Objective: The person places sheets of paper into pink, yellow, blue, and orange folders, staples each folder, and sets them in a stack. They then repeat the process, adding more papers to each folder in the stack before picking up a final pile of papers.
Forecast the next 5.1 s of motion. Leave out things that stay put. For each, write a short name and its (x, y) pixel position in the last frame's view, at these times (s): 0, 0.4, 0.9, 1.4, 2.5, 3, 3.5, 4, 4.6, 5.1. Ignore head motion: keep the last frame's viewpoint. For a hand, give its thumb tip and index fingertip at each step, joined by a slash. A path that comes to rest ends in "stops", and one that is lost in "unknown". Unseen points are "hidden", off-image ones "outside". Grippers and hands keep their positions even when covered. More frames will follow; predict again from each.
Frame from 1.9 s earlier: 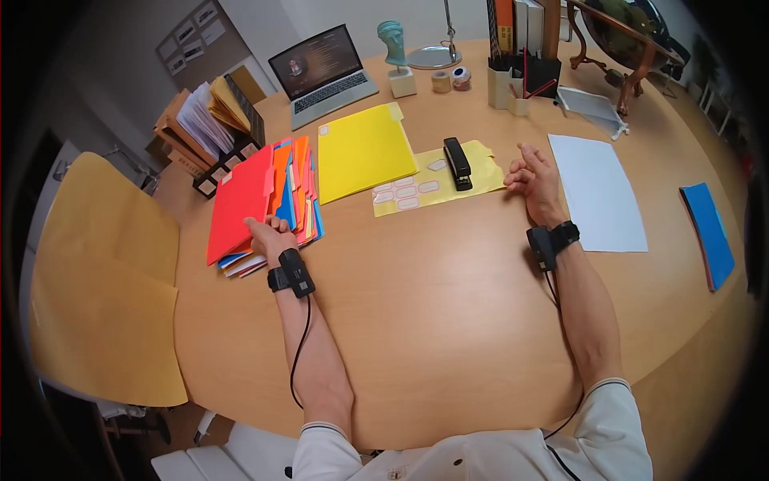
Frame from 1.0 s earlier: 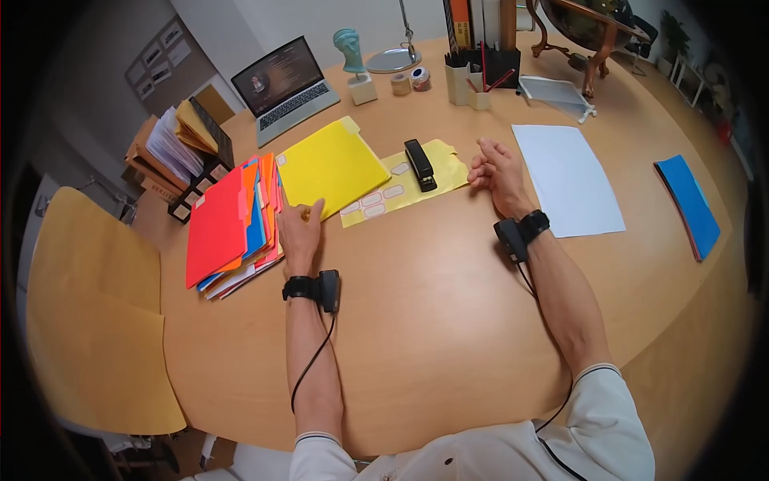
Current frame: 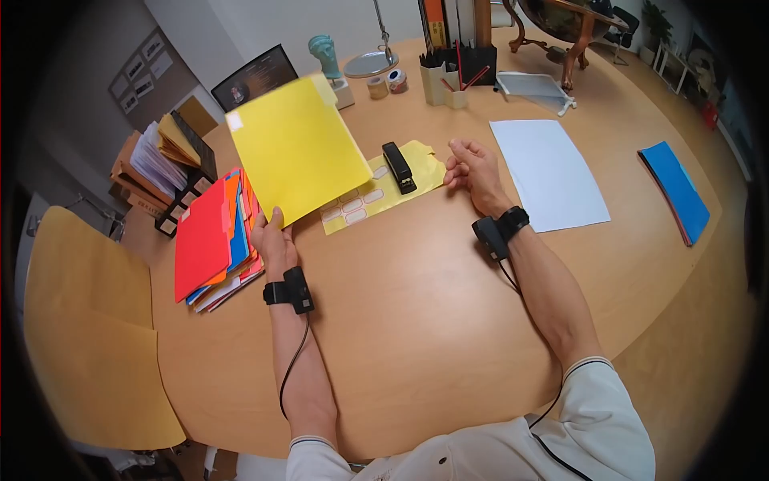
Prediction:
yellow folder: (298, 149) (371, 150) (397, 209) (392, 263) (364, 278) (359, 292) (350, 295) (333, 306) (324, 310) (338, 281)
white sheet of paper: (550, 174) (550, 174) (550, 174) (550, 174) (550, 174) (550, 165) (515, 137) (389, 209) (386, 278) (390, 277)
left hand: (277, 208)/(273, 201) (318, 206)/(317, 196) (308, 200)/(316, 192) (318, 192)/(333, 196) (267, 208)/(289, 214) (271, 200)/(295, 210) (257, 213)/(283, 223) (252, 213)/(278, 224) (251, 209)/(286, 223) (301, 204)/(315, 223)
right hand: (454, 141)/(450, 150) (451, 141)/(437, 148) (446, 153)/(434, 161) (408, 183)/(393, 193) (468, 143)/(476, 151) (561, 163)/(580, 161) (545, 126)/(548, 129) (428, 169)/(428, 170) (409, 236)/(425, 227) (406, 238)/(423, 227)

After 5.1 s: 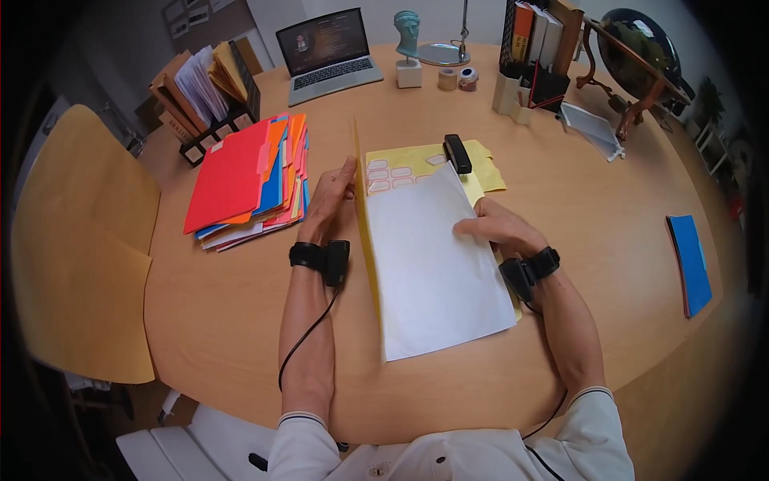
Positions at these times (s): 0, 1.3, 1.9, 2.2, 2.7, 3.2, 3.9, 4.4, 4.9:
yellow folder: (371, 255) (441, 287) (441, 269) (443, 265) (441, 261) (445, 266) (450, 268) (439, 269) (436, 185)
left hand: (359, 166)/(365, 189) (385, 226)/(398, 213) (383, 201)/(384, 193) (387, 195)/(382, 185) (385, 192)/(378, 183) (371, 181)/(368, 179) (386, 209)/(376, 211) (365, 172)/(369, 179) (384, 203)/(389, 193)
right hand: (457, 230)/(472, 225) (492, 198)/(492, 201) (484, 211)/(486, 184) (487, 206)/(490, 169) (486, 201)/(471, 161) (489, 208)/(492, 166) (486, 203)/(491, 198) (486, 211)/(482, 205) (514, 166)/(503, 166)

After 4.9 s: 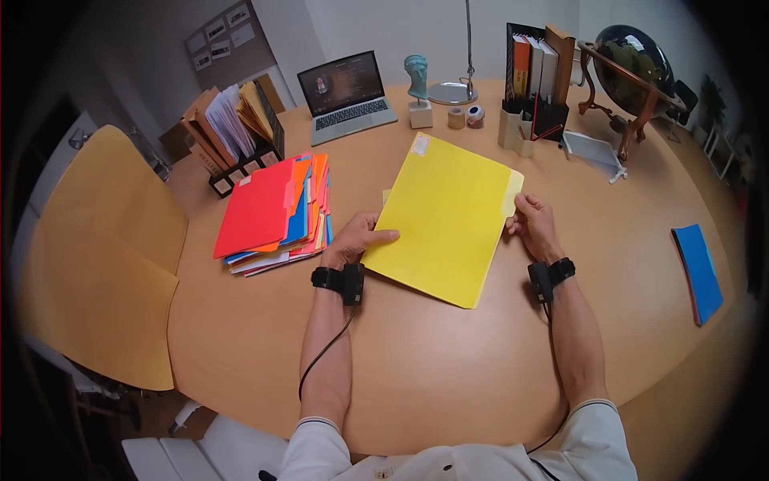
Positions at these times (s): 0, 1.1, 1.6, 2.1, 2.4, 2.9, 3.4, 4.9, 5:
yellow folder: (445, 218) (267, 212) (283, 208) (297, 202) (280, 200) (284, 214) (296, 270) (408, 236) (416, 234)
pink-red folder: (256, 209) (256, 209) (256, 209) (256, 209) (244, 187) (241, 202) (239, 262) (281, 223) (297, 208)
stack of multicolored folders: (294, 220) (294, 220) (294, 220) (294, 220) (258, 225) (258, 250) (295, 420) (388, 173) (401, 156)
left hand: (398, 235)/(403, 227) (232, 230)/(226, 228) (249, 214)/(244, 224) (243, 209)/(241, 229) (251, 208)/(251, 225) (264, 236)/(267, 241) (277, 302)/(277, 300) (373, 271)/(351, 235) (375, 269)/(350, 229)
right hand: (515, 197)/(506, 197) (509, 203)/(502, 203) (504, 206)/(499, 206) (343, 192)/(356, 199) (314, 199)/(322, 206) (321, 223)/(334, 233) (336, 282)/(358, 279) (474, 247)/(484, 207) (482, 244)/(493, 206)

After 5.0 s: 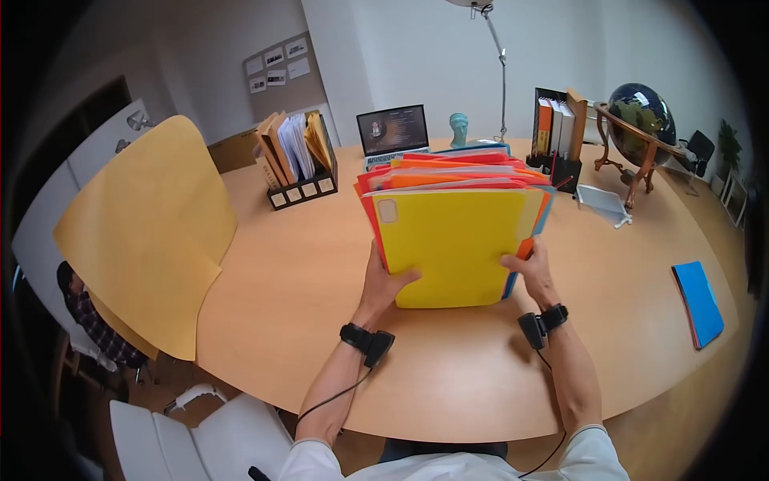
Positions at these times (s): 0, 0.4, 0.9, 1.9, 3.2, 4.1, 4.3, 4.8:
yellow folder: (452, 247) (454, 260) (445, 255) (431, 265) (446, 270) (423, 231) (426, 227) (442, 252)
pink-red folder: (370, 212) (365, 212) (375, 205) (426, 203) (440, 209) (474, 220) (471, 217) (491, 240)
stack of multicolored folders: (457, 173) (452, 191) (445, 187) (428, 193) (444, 206) (468, 184) (429, 278) (438, 297)
left hand: (419, 267)/(403, 237) (415, 240)/(390, 211) (425, 245)/(404, 229) (399, 241)/(385, 202) (409, 250)/(399, 226) (380, 246)/(377, 246) (390, 244)/(385, 245) (391, 268)/(382, 258)
right hand: (500, 258)/(510, 233) (516, 240)/(521, 223) (497, 248)/(507, 230) (500, 240)/(507, 224) (453, 215)/(495, 118) (438, 250)/(452, 240) (442, 242)/(453, 242) (461, 264)/(475, 251)

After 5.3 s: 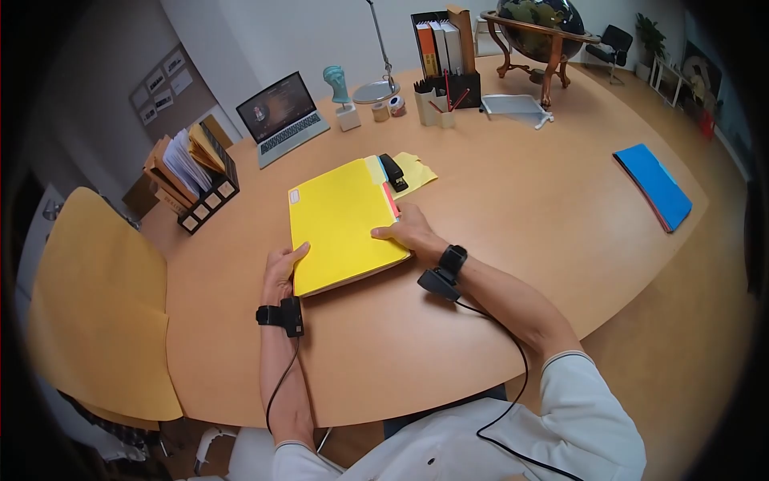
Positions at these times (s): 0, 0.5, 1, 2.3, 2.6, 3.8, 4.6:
yellow folder: (342, 226) (332, 208) (331, 209) (331, 209) (335, 203) (289, 204) (299, 204)
white sheet of paper: hidden hidden hidden hidden hidden (337, 198) (354, 170)
pink-red folder: (392, 201) (381, 186) (384, 176) stops
stack of multicolored folders: (356, 278) (348, 257) (354, 247) stops
left hand: (308, 245)/(309, 249) (303, 227)/(303, 234) (297, 232)/(300, 237) (301, 223)/(298, 222) (297, 226)/(290, 224) (288, 241)/(290, 242) (293, 239)/(294, 237)
right hand: (374, 231)/(383, 216) (365, 215)/(375, 202) (382, 199)/(383, 184) (386, 185)/(385, 176) (387, 193)/(393, 180) (371, 210)/(391, 204) (419, 170)/(429, 176)

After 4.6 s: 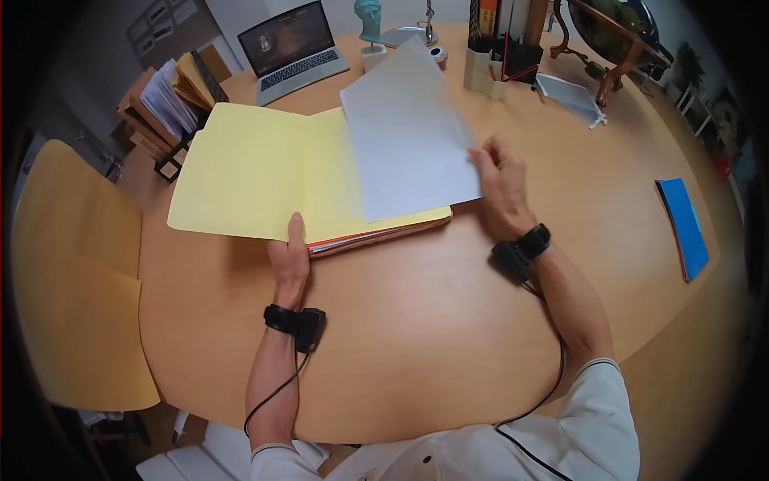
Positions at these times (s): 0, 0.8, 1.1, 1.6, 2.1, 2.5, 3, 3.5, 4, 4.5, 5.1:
yellow folder: (310, 172) (316, 166) (349, 166) (335, 172) (233, 217) (224, 221) stops
white sheet of paper: (408, 142) (547, 149) (556, 155) (549, 159) stops
pink-red folder: (327, 243) (327, 243) (327, 243) (327, 243) (327, 243) (327, 243) (327, 243) (368, 168) (367, 167) (366, 160) (318, 166)
left hand: (294, 214)/(295, 208) (281, 214)/(284, 214) (290, 211)/(285, 203) (291, 215)/(280, 202) (207, 253)/(195, 245) (200, 258)/(189, 250) (337, 224)/(309, 196) (366, 241)/(318, 195) (371, 246)/(315, 197) (362, 235)/(317, 197) (306, 215)/(310, 207)
right hand: (476, 150)/(484, 159) (590, 162)/(596, 169) (598, 167)/(604, 174) (615, 164)/(621, 164) (611, 160)/(617, 157) (556, 146)/(560, 141) (440, 165)/(437, 163) (440, 165)/(435, 163) (424, 159)/(422, 162) (405, 174)/(414, 161) (434, 187)/(447, 144)

